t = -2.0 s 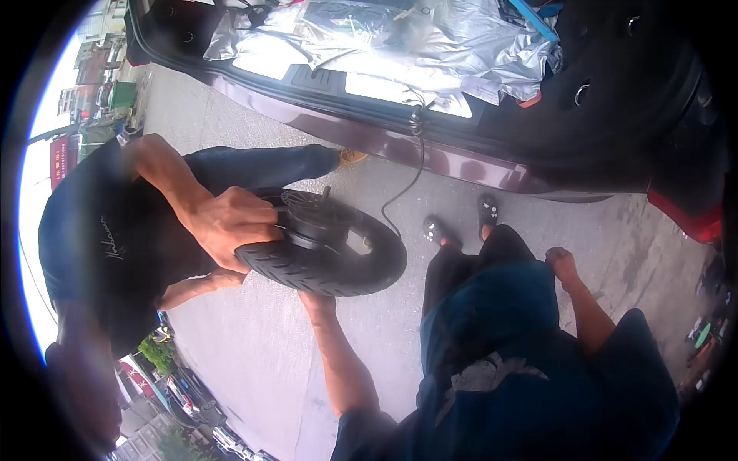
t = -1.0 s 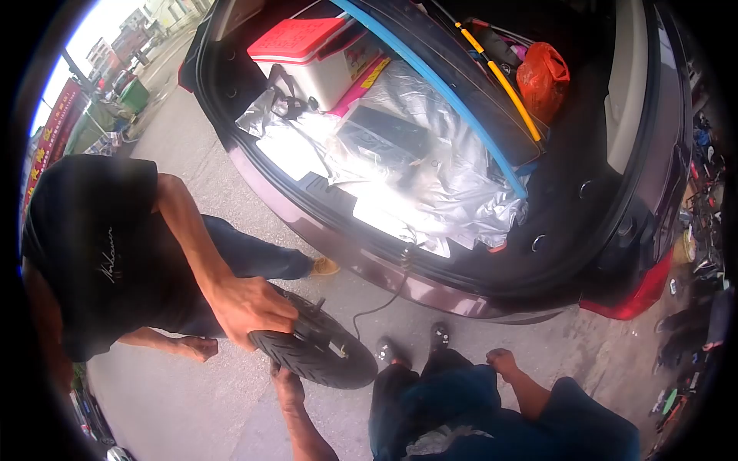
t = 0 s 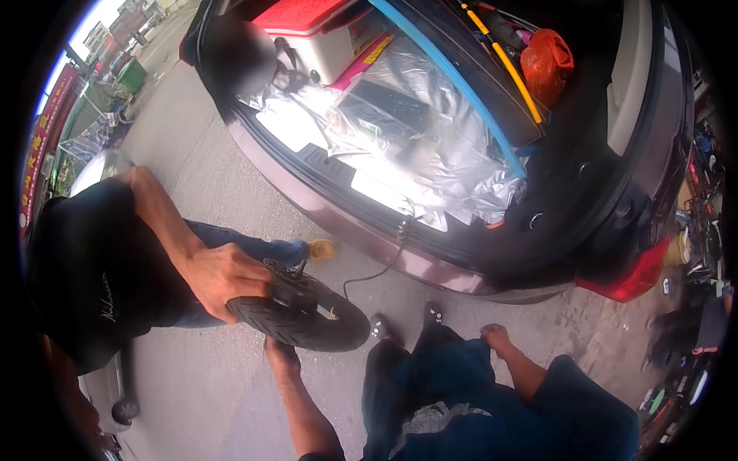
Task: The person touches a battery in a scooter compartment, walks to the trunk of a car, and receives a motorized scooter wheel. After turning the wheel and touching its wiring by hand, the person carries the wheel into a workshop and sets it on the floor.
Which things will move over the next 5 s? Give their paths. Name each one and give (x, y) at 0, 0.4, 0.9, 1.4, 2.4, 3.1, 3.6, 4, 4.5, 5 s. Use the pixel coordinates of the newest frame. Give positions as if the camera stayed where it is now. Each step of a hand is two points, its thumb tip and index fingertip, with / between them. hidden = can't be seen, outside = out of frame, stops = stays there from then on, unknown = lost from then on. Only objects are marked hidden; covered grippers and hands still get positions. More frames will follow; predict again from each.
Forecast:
black scooter wheel with hub motor and cable: (300, 307) (316, 311) (316, 311) (316, 311) (316, 311) (341, 375) (343, 357) (340, 382) (352, 401) (382, 447)
left hand: (273, 326)/(279, 315) (290, 351)/(290, 341) (361, 385)/(362, 378) (393, 444)/(394, 440) (425, 452)/(426, 450) (401, 436)/(394, 434) (407, 441)/(383, 446) (377, 433)/(348, 447) (372, 438)/(354, 448) outside
right hand: (483, 331)/(481, 332) (472, 317)/(470, 314) (475, 324)/(475, 322) (447, 363)/(449, 358) (447, 332)/(449, 329) (327, 352)/(330, 352) (335, 363)/(346, 363) (338, 375)/(347, 381) (351, 384)/(363, 389) (380, 420)/(399, 421)

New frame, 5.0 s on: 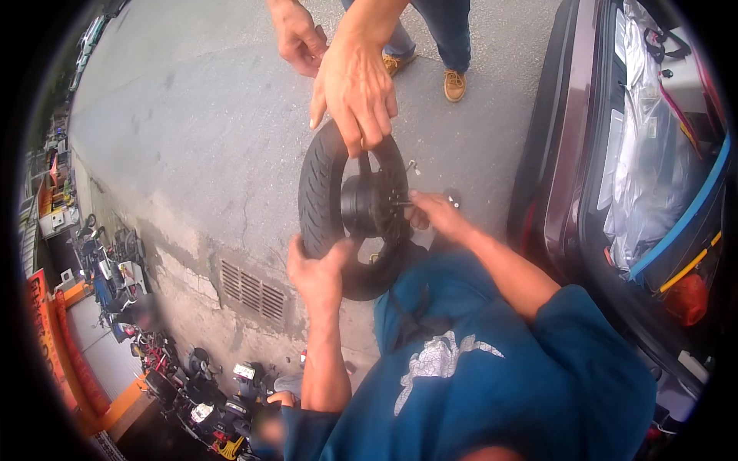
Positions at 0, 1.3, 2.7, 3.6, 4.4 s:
black scooter wheel with hub motor and cable: (357, 207) (261, 352) (251, 340) (260, 333) (266, 342)
left hand: (348, 241)/(318, 231) (317, 323)/(330, 316) (308, 310)/(325, 314) (325, 316)/(337, 319) (334, 321)/(345, 324)
right hand: (414, 192)/(410, 216) (307, 297)/(312, 299) (325, 279)/(326, 282) (314, 330)/(321, 313) (332, 307)/(330, 305)

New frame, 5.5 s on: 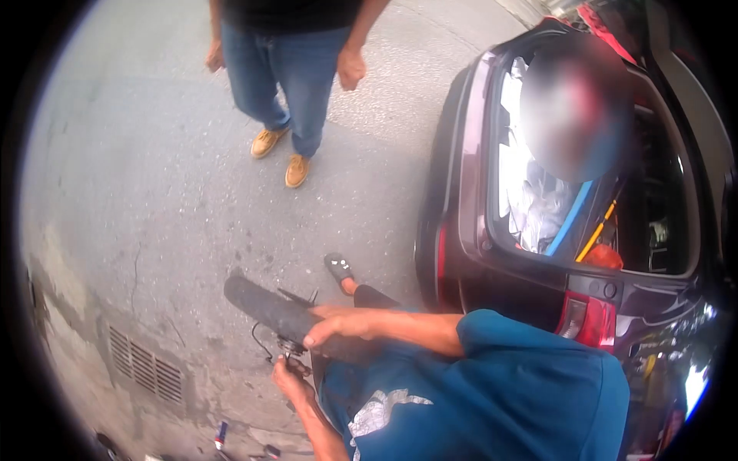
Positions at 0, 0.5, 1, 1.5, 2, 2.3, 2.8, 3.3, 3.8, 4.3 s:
black scooter wheel with hub motor and cable: (294, 319) (333, 272) (374, 221) (379, 205) (365, 200) (370, 212) (372, 209) (375, 213) stops
left hand: (277, 356)/(294, 362) (291, 301)/(306, 309) (325, 250)/(339, 263) (328, 230)/(340, 240) (320, 224)/(329, 233) (320, 228)/(329, 235) (324, 227)/(332, 235) (328, 227)/(327, 239) (321, 231)/(319, 240) (333, 232)/(331, 222)
right hand: (310, 338)/(297, 335) (364, 303)/(338, 292) (419, 227)/(390, 228) (418, 205)/(395, 213) (393, 204)/(374, 206) (389, 209)/(374, 207) (393, 205)/(380, 204) (396, 208)/(382, 205) (397, 205)/(380, 205) (402, 206)/(386, 216)

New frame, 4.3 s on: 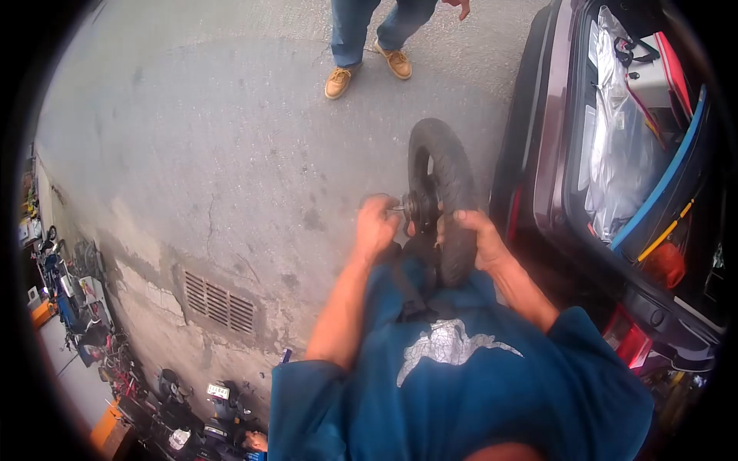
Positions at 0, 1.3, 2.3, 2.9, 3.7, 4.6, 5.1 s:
black scooter wheel with hub motor and cable: (439, 204) (360, 325) (293, 351) (245, 362) (264, 343) (262, 323) (263, 320)
left hand: (394, 213)/(393, 201) (349, 327)/(357, 329) (323, 369)/(328, 365) (306, 398)/(310, 395) (275, 362)/(278, 362) (275, 339)/(276, 339) (294, 346)/(293, 347)
right hand: (458, 212)/(443, 216) (376, 360)/(365, 338) (285, 380)/(291, 363) (231, 376)/(246, 369) (250, 328)/(260, 324) (242, 305)/(252, 305) (242, 304)/(253, 305)

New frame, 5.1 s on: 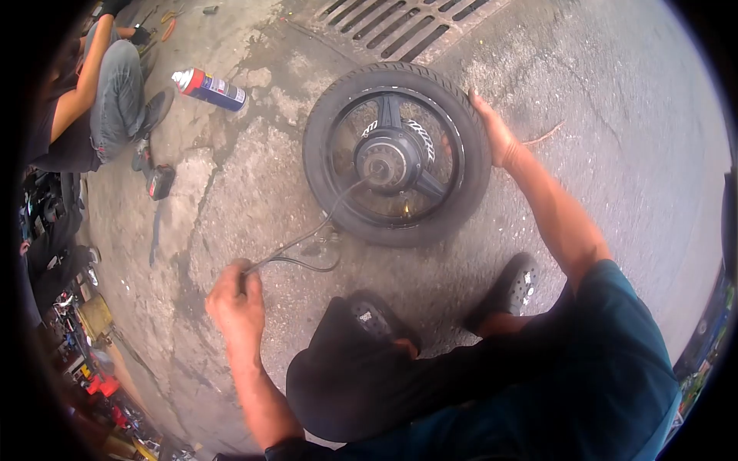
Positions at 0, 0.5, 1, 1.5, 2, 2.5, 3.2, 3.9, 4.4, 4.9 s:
left hand: (252, 272)/(248, 263) (213, 252)/(204, 247) (167, 242)/(158, 242) (289, 280)/(283, 246) (350, 144)/(353, 156) (374, 152)/(363, 146) (379, 164)/(364, 150) (359, 160)/(359, 152) (351, 173)/(356, 166) (350, 176)/(354, 163)
right hand: (475, 90)/(444, 113) (456, 109)/(475, 105) (452, 105)/(468, 102) (448, 120)/(471, 101) (458, 107)/(468, 103) (484, 125)/(492, 119) (495, 161)/(503, 144) (497, 162)/(503, 146) stops

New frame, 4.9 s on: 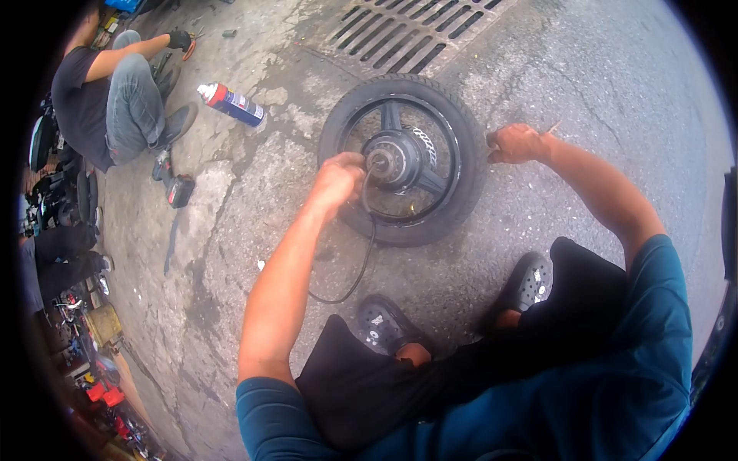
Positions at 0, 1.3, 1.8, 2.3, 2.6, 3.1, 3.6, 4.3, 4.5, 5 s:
black scooter wheel with hub motor and cable: (399, 160) (399, 160) (399, 160) (399, 160) (399, 160) (396, 170) (369, 239) hidden hidden outside
left hand: (358, 171)/(363, 162) (351, 186)/(357, 183) (526, 291)/(518, 252) (545, 435)/(605, 422) (462, 269)/(456, 209) (398, 340)/(408, 293) unknown
right hand: (493, 161)/(497, 147) (497, 165)/(503, 151) (496, 163)/(499, 151) (494, 161)/(497, 148) (477, 122)/(475, 131) (440, 115)/(449, 123) (302, 272)/(399, 236) unknown

